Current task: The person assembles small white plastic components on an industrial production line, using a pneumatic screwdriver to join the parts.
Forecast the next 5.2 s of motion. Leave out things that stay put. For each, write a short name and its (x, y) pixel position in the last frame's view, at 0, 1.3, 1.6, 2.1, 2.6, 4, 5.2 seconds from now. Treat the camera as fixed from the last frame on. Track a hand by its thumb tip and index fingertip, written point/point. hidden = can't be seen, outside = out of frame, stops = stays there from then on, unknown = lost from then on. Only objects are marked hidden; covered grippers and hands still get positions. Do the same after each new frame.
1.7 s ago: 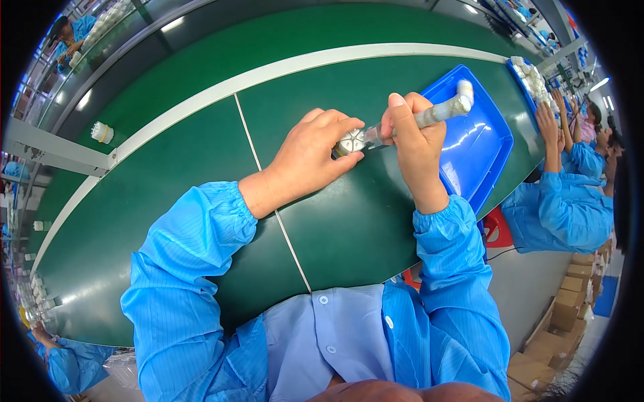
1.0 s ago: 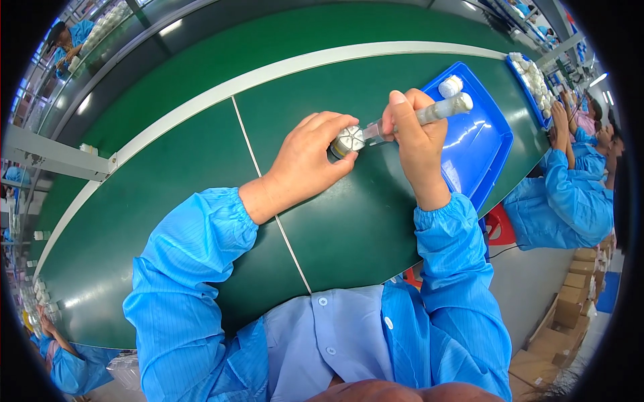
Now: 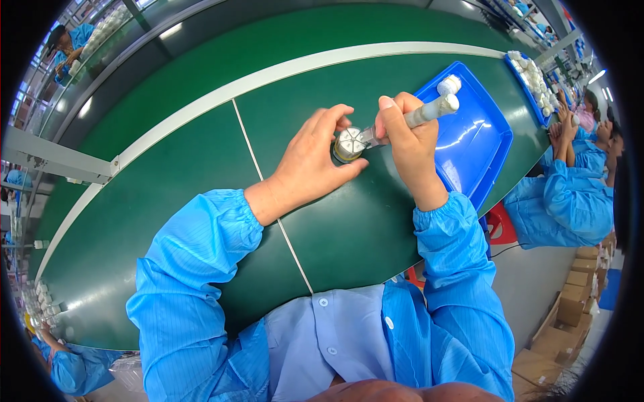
grey handheld tool with forked metal tip: (411, 120) (420, 122) (393, 142) (427, 202) (461, 184) (403, 131) (412, 126)
white cylindrical plastic component: (349, 144) (263, 72) (188, 70) (69, 187) stops
white cylindrical plastic component: (449, 85) (449, 85) (449, 85) (459, 85) (454, 91) (346, 144) (351, 147)
left hand: (355, 157)/(351, 111) (278, 81)/(269, 58) (197, 72)/(178, 61) (449, 91)/(442, 83) (443, 100)/(442, 73) (357, 162)/(343, 129) (355, 161)/(353, 115)
right hand: (384, 98)/(390, 126) (392, 98)/(396, 126) (354, 124)/(375, 145) (391, 152)/(412, 167) (431, 135)/(438, 152) (376, 106)/(383, 136) (385, 104)/(394, 132)

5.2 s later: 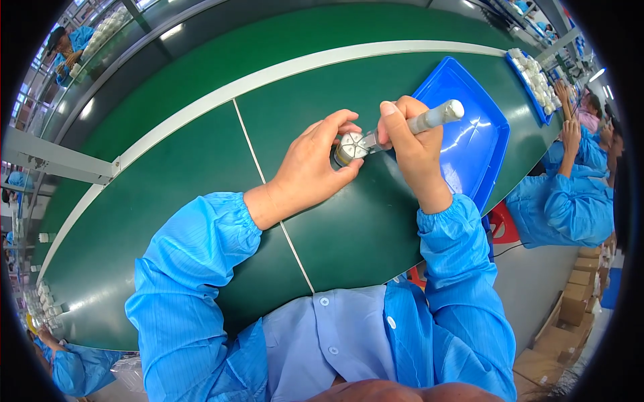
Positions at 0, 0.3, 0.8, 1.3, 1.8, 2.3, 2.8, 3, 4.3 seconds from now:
grey handheld tool with forked metal tip: (414, 126) (415, 126) (413, 123) (419, 121) (430, 116) (387, 149) (410, 211) (480, 205) (417, 123)
white cylindrical plastic component: (351, 148) (351, 148) (351, 149) (351, 148) (334, 137) (182, 76) (151, 96) stops
white cylindrical plastic component: hidden hidden (448, 172) (448, 172) (448, 172) (448, 172) (448, 172) (436, 167) (354, 139)
left hand: (356, 162)/(354, 115) (353, 161)/(350, 113) (355, 161)/(355, 111) (352, 162)/(352, 112) (340, 137)/(344, 100) (192, 69)/(179, 62) (406, 137)/(419, 118) (441, 161)/(449, 157) (366, 161)/(351, 131)
right hand: (386, 103)/(395, 132) (384, 105)/(394, 133) (382, 103)/(392, 132) (392, 99)/(399, 130) (407, 90)/(407, 119) (349, 133)/(367, 152) (371, 179)/(385, 192) (473, 180)/(453, 186) (388, 100)/(396, 131)

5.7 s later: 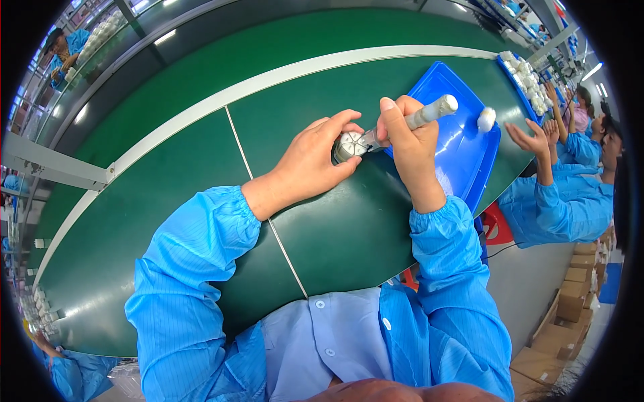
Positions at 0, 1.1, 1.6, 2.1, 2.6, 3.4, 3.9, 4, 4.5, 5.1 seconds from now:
grey handheld tool with forked metal tip: (411, 122) (423, 124) (411, 119) (371, 165) (402, 205) (439, 160) (409, 132) (403, 128) stops
white cylindrical plastic component: (350, 146) (346, 146) (347, 145) (173, 79) (57, 206) stops
white cylindrical plastic component: (486, 120) (486, 120) (486, 120) (486, 120) (486, 120) (346, 107) (332, 157) (332, 158) (331, 156) (336, 155)
left hand: (356, 161)/(359, 113) (350, 162)/(350, 111) (347, 158)/(358, 125) (178, 72)/(164, 66) (400, 106)/(410, 83) (354, 118)/(359, 94) (337, 169)/(344, 137) (336, 170)/(346, 136) (341, 170)/(335, 120) (339, 172)/(335, 119)
right hand: (384, 101)/(391, 129) (396, 99)/(399, 128) (391, 97)/(395, 125) (334, 146)/(357, 162) (358, 173)/(380, 186) (419, 127)/(418, 148) (377, 108)/(383, 137) (372, 108)/(379, 136) stops

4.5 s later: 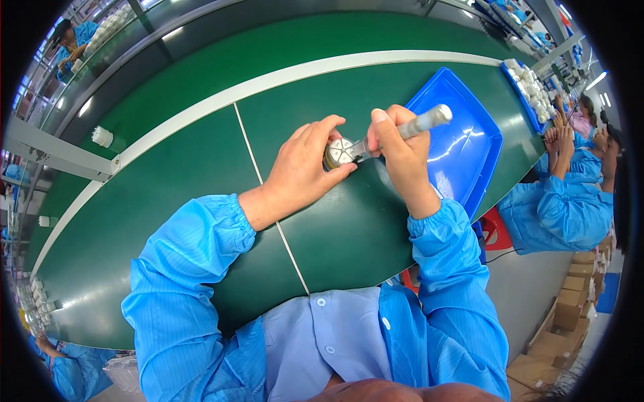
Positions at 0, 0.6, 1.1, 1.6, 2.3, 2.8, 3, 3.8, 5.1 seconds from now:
grey handheld tool with forked metal tip: (404, 131) (408, 129) (405, 128) (407, 130) (405, 127) (404, 125) (415, 131) (380, 204) (412, 134)
white cylindrical plastic component: (340, 153) (345, 152) (344, 150) (341, 155) (338, 159) (338, 158) (333, 147) (103, 138) (103, 138)
white cylindrical plastic component: hidden hidden (456, 115) (456, 115) (456, 115) (456, 115) (456, 115) (456, 115) (347, 158)
left hand: (346, 169)/(342, 120) (344, 171)/(342, 119) (347, 167)/(348, 118) (345, 172)/(349, 121) (342, 172)/(350, 118) (340, 173)/(354, 118) (335, 160)/(348, 112) (305, 85)/(321, 65) (352, 177)/(353, 122)

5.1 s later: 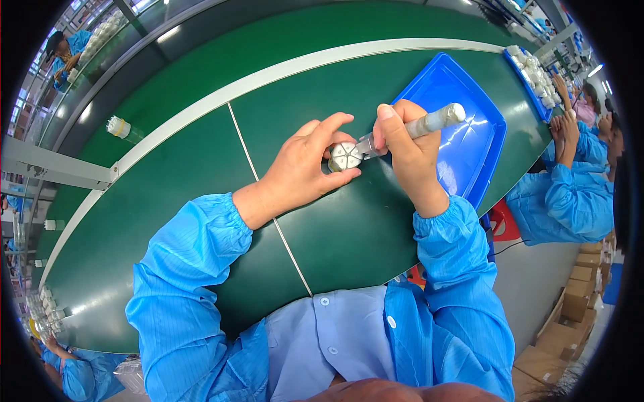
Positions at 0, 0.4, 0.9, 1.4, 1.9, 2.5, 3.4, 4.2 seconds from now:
grey handheld tool with forked metal tip: (414, 129) (406, 126) (415, 124) (423, 129) (418, 129) (423, 127) (413, 123) (360, 194)
white cylindrical plastic component: (345, 157) (343, 157) (345, 154) (345, 155) (344, 153) (342, 153) (343, 154) (176, 77)
left hand: (353, 175)/(351, 117) (354, 170)/(352, 125) (351, 171)/(352, 122) (351, 167)/(348, 119) (347, 166)/(345, 117) (347, 165)/(344, 112) (348, 168)/(349, 115) (191, 67)/(178, 61)
right hand: (379, 109)/(389, 138) (372, 109)/(383, 138) (384, 106)/(392, 136) (394, 104)/(401, 134) (387, 107)/(394, 136) (391, 105)/(397, 135) (386, 101)/(394, 132) (325, 171)/(352, 178)

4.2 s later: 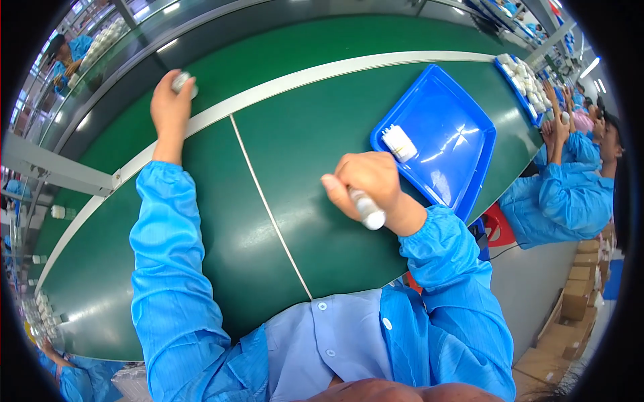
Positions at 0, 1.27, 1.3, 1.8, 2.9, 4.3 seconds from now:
grey handheld tool with forked metal tip: (358, 199) (413, 145) (413, 144) (402, 140) stops
white cylindrical plastic component: (184, 85) (140, 121) stops
white cylindrical plastic component: (399, 143) (346, 164) stops
left hand: (195, 78)/(183, 71) (350, 184)/(351, 150) (350, 184)/(351, 150) (357, 183)/(345, 150) (355, 176)/(350, 145) (350, 183)/(347, 128)
right hand: (325, 178)/(351, 185) (383, 122)/(391, 148) (383, 121)/(390, 148) (371, 122)/(380, 150) stops

